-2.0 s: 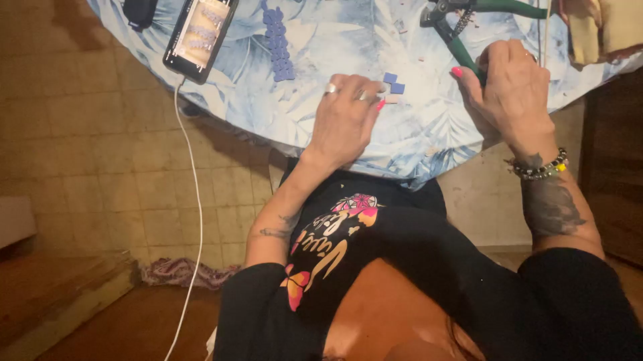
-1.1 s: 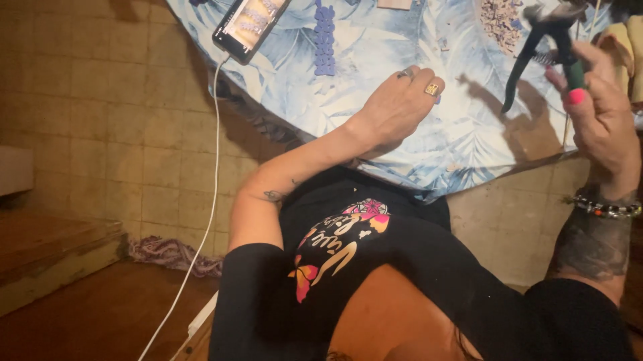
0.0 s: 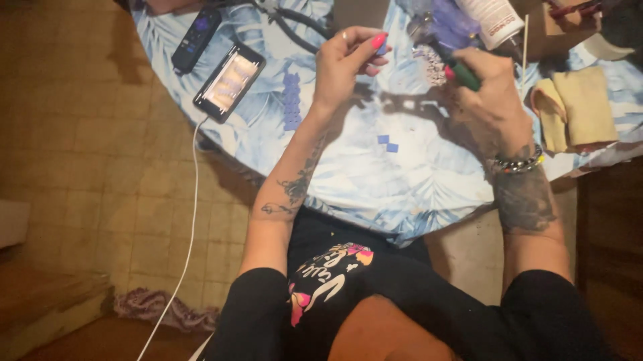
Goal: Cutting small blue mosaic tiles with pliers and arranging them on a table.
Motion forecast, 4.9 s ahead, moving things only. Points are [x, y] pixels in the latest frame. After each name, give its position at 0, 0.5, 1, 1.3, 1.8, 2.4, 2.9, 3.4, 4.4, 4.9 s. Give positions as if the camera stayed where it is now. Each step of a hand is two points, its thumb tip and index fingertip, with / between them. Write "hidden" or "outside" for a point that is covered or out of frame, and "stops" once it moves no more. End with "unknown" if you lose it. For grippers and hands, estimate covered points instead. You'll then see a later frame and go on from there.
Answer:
green-handled tile nippers: [448, 60] [434, 77] [435, 76] [438, 77] [438, 75] [438, 78] [436, 82] [439, 83] [432, 79] [432, 78]
small blue mosaic tile: [382, 48] [395, 55] [396, 60] [401, 58] [400, 59] [401, 63] [399, 69] [401, 72] [399, 64] [399, 65]
left hand: [378, 40]/[383, 35] [395, 49]/[398, 47] [387, 49]/[385, 61] [396, 57]/[386, 74] [394, 58]/[382, 76] [395, 61]/[383, 78] [395, 67]/[379, 81] [397, 70]/[380, 84] [394, 62]/[381, 79] [393, 63]/[377, 82]
right hand: [460, 78]/[446, 64] [441, 94]/[442, 67] [446, 93]/[448, 79] [452, 87]/[463, 90] [461, 94]/[456, 76] [453, 91]/[461, 83] [452, 96]/[451, 76] [452, 92]/[457, 83] [448, 91]/[450, 82] [448, 92]/[449, 79]

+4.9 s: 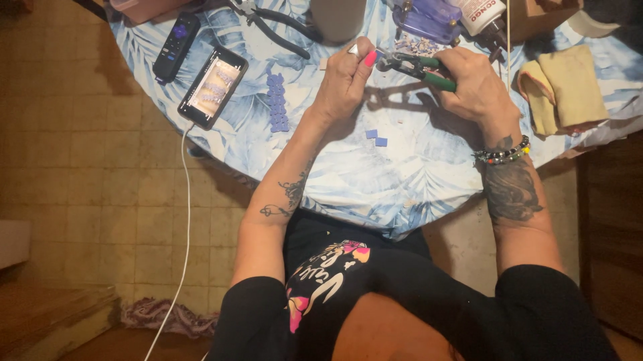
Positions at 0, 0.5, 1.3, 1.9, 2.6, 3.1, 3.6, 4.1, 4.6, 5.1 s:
small blue mosaic tile: [379, 55] [379, 56] [379, 70] [381, 54] [381, 62] [379, 64] [377, 72] [382, 57] stops
left hand: [373, 54]/[359, 74] [374, 53]/[365, 74] [375, 66]/[353, 83] [376, 54]/[371, 70] [374, 56]/[365, 73] [374, 58]/[362, 77] [372, 67]/[357, 82] [375, 55]/[371, 70] stops
right hand: [434, 79]/[434, 66] [433, 79]/[441, 76] [433, 82]/[435, 72] [441, 87]/[448, 75] [437, 84]/[436, 64] [435, 87]/[456, 81] [441, 90]/[431, 68] [435, 80]/[438, 76] [433, 80]/[438, 70] [437, 86]/[437, 75]

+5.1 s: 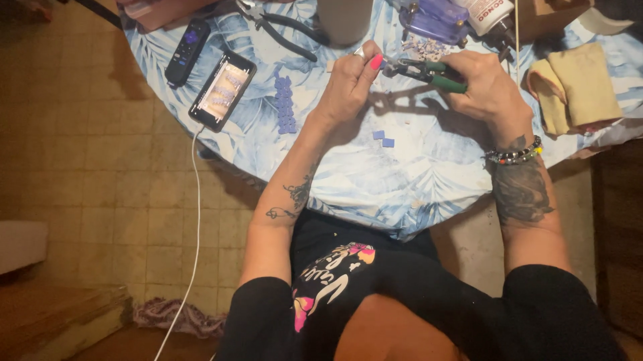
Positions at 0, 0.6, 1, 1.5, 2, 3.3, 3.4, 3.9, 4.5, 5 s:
left hand: [378, 59]/[373, 75] [376, 65]/[355, 85] [374, 64]/[359, 82] [377, 62]/[357, 83] [377, 59]/[365, 80] [378, 60]/[371, 78] [379, 60]/[365, 82] [377, 60]/[359, 83] [380, 62]/[372, 78] [376, 61]/[373, 75]
right hand: [442, 87]/[442, 75] [441, 92]/[437, 75] [442, 92]/[434, 71] [439, 86]/[439, 77] [436, 83]/[446, 80] [435, 81]/[443, 81] [437, 84]/[443, 80] [441, 88]/[435, 71] [440, 85]/[447, 78] [442, 86]/[459, 82]

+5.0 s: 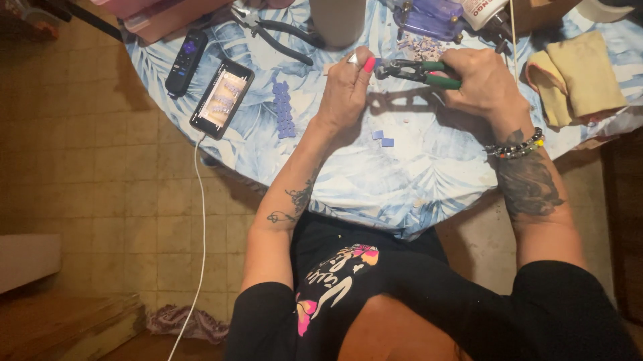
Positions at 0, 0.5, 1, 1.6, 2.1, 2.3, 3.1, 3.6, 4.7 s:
left hand: [370, 61]/[368, 75] [374, 61]/[366, 77] [378, 62]/[366, 80] [376, 66]/[365, 81] [374, 64]/[363, 81] [376, 62]/[366, 78] [374, 62]/[366, 79] [371, 55]/[358, 85] [372, 56]/[362, 78]
right hand: [439, 83]/[456, 78] [445, 90]/[436, 60] [438, 84]/[437, 60] [435, 80]/[445, 71] [442, 84]/[443, 71] [442, 84]/[437, 64] [439, 80]/[449, 74] [442, 89]/[434, 60] [442, 87]/[434, 59]

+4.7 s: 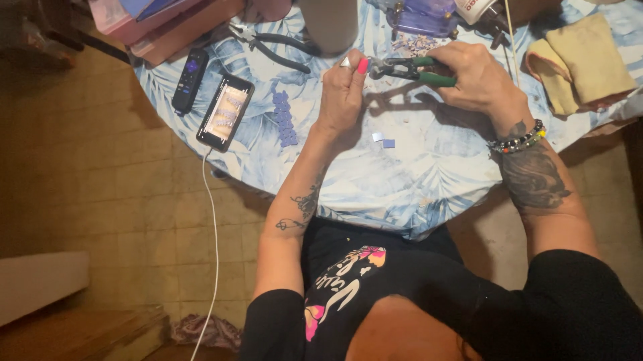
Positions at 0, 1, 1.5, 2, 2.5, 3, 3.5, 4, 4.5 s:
green-handled tile nippers: [413, 69] [414, 71] [414, 72] [414, 74] [414, 72] [413, 73] [414, 72] [420, 53] [428, 64]
small blue mosaic tile: [369, 63] [373, 70] [372, 73] [372, 75] [369, 72] [371, 73] [372, 74] [385, 87] [398, 85]
left hand: [363, 62]/[355, 84] [369, 66]/[358, 86] [368, 70]/[355, 88] [367, 73]/[353, 91] [364, 70]/[356, 88] [366, 71]/[356, 87] [366, 70]/[354, 89] [378, 85]/[375, 107] [391, 83]/[381, 104]
right hand: [439, 84]/[428, 57] [435, 82]/[428, 60] [430, 84]/[426, 60] [437, 81]/[433, 69] [443, 85]/[428, 61] [432, 81]/[426, 59] [435, 84]/[426, 65] [445, 68]/[437, 67] [400, 86]/[401, 82]

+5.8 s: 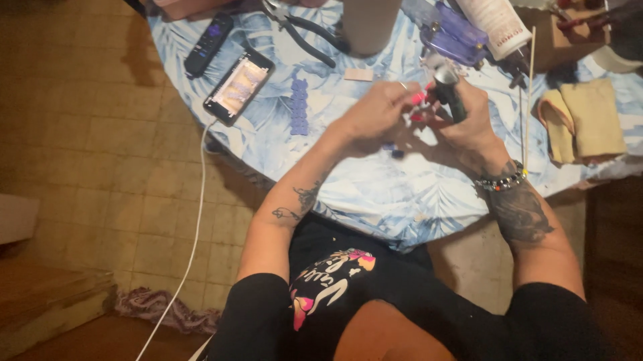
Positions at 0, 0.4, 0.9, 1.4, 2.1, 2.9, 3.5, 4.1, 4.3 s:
green-handled tile nippers: [447, 88] [433, 85] [428, 95] [429, 93] [432, 94] stops
small blue mosaic tile: [424, 96] [387, 65] [393, 79] [393, 76] [397, 78] [397, 76] [397, 77] [397, 82] [398, 83]
left hand: [419, 93]/[412, 110] [382, 62]/[371, 88] [388, 76]/[372, 90] [389, 74]/[369, 95] [391, 75]/[377, 89] [391, 72]/[376, 89] [392, 71]/[378, 89] [391, 80]/[377, 93] [391, 81]/[377, 94]
right hand: [417, 112]/[427, 91] [443, 102]/[442, 86] [439, 108]/[441, 98] [447, 107]/[449, 104] [447, 104]/[450, 102] stops

